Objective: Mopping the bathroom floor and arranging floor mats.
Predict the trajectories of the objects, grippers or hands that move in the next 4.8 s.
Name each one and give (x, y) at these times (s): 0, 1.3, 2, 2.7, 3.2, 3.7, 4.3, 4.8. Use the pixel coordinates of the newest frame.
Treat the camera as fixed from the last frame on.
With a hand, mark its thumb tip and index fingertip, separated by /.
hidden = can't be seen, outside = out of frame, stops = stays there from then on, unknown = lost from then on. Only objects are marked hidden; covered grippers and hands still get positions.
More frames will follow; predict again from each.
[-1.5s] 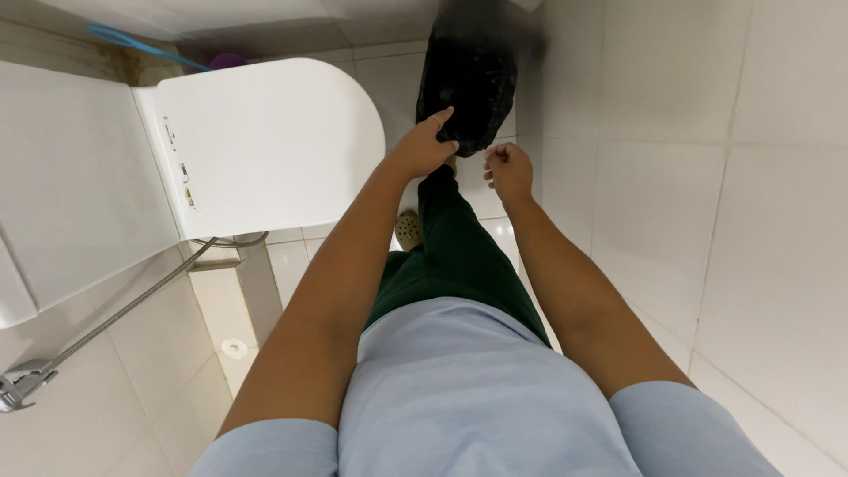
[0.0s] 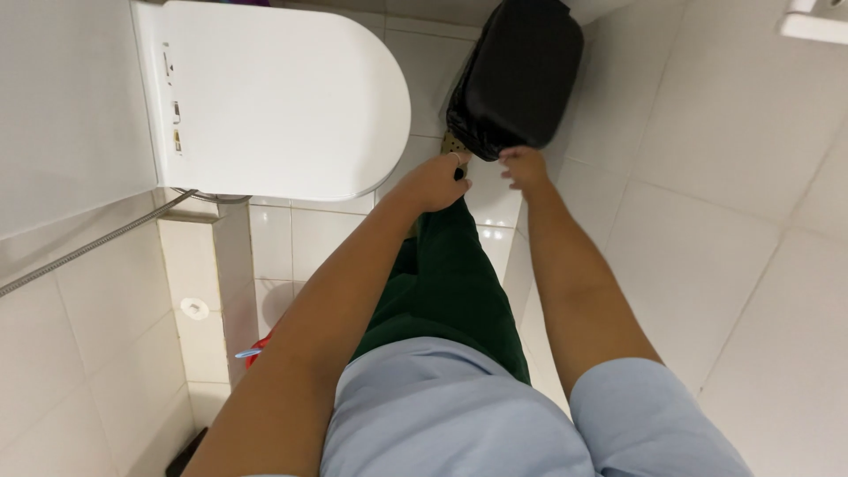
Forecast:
blue plastic grid mat: hidden (341, 354) (341, 354) (341, 354) (343, 358) (333, 342) (344, 365) (374, 379)
gray perforated bath mat: hidden (312, 385) (312, 385) (312, 385) (312, 385) (293, 363) (352, 300) (352, 300)
left hand: (468, 183)/(464, 152) (383, 416)/(377, 407) outside (383, 429)/(386, 418) (368, 380)/(372, 380) (351, 372)/(353, 369) (362, 396)/(362, 391) (387, 409)/(390, 407)
right hand: (503, 160)/(499, 155) (335, 375)/(334, 365) outside (361, 425)/(362, 417) (358, 381)/(360, 382) (348, 389)/(347, 397) (312, 444)/(313, 427) (316, 434)/(320, 429)

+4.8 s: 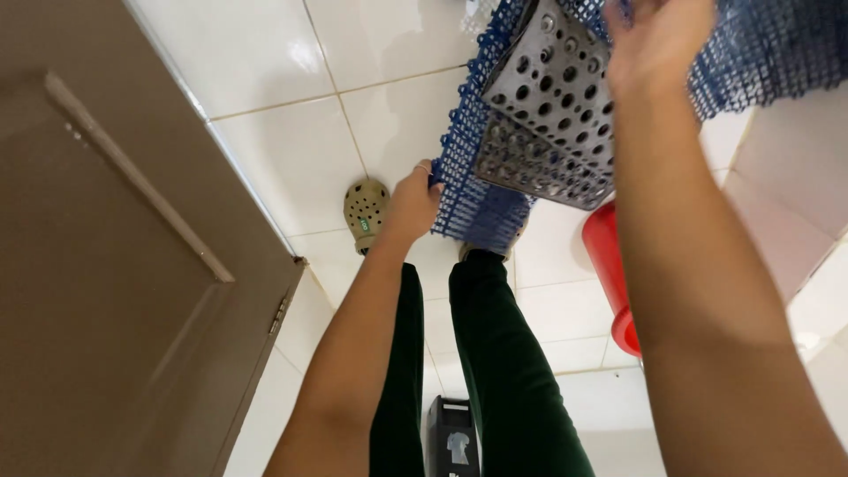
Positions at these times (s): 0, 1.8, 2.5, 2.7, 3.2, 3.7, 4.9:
blue plastic grid mat: (480, 159) (429, 111) (439, 147) (402, 190) (425, 333) (252, 305) outside
blue plastic grid mat: (762, 53) (679, 47) (633, 161) (609, 188) (569, 473) outside hidden
left hand: (441, 180)/(432, 161) (372, 186)/(371, 147) (447, 337)/(420, 285) (442, 407)/(406, 342) outside outside unknown
right hand: outside (803, 50)/(839, 28) (666, 326)/(681, 311) (681, 368)/(687, 345) outside unknown

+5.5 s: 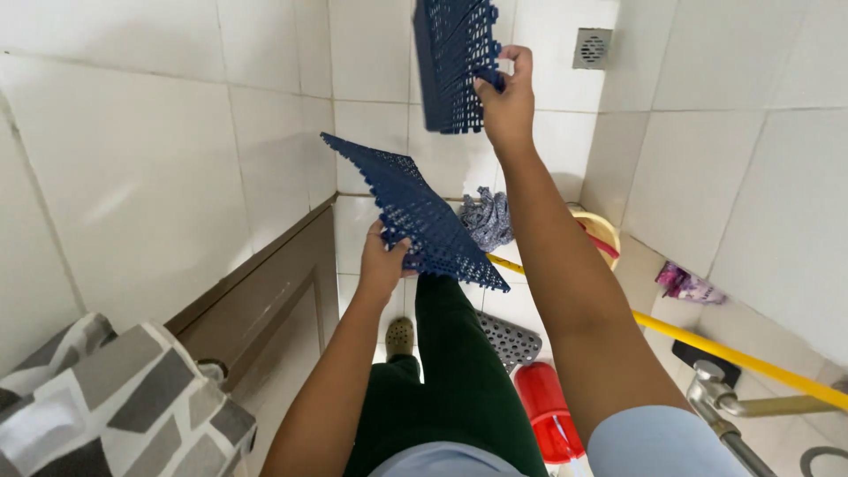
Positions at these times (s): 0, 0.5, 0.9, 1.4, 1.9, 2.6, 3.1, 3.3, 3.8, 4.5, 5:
blue plastic grid mat: (417, 212) (442, 197) (462, 194) (462, 194) (462, 194) (462, 194) (462, 194) (462, 194) (464, 195) (456, 139) (456, 138)
blue plastic grid mat: (454, 60) (452, 58) (467, 69) (498, 78) hidden hidden hidden hidden hidden hidden hidden
left hand: (408, 238)/(386, 216) (445, 243)/(427, 229) (450, 235)/(467, 241) (416, 102)/(414, 101) (411, 72)/(391, 65) (385, 116)/(377, 93) unknown
right hand: (476, 85)/(499, 57) (477, 86)/(492, 65) (499, 115)/(514, 93) (534, 89)/(545, 71) (550, 90)/(550, 85) (508, 159)/(517, 147) unknown

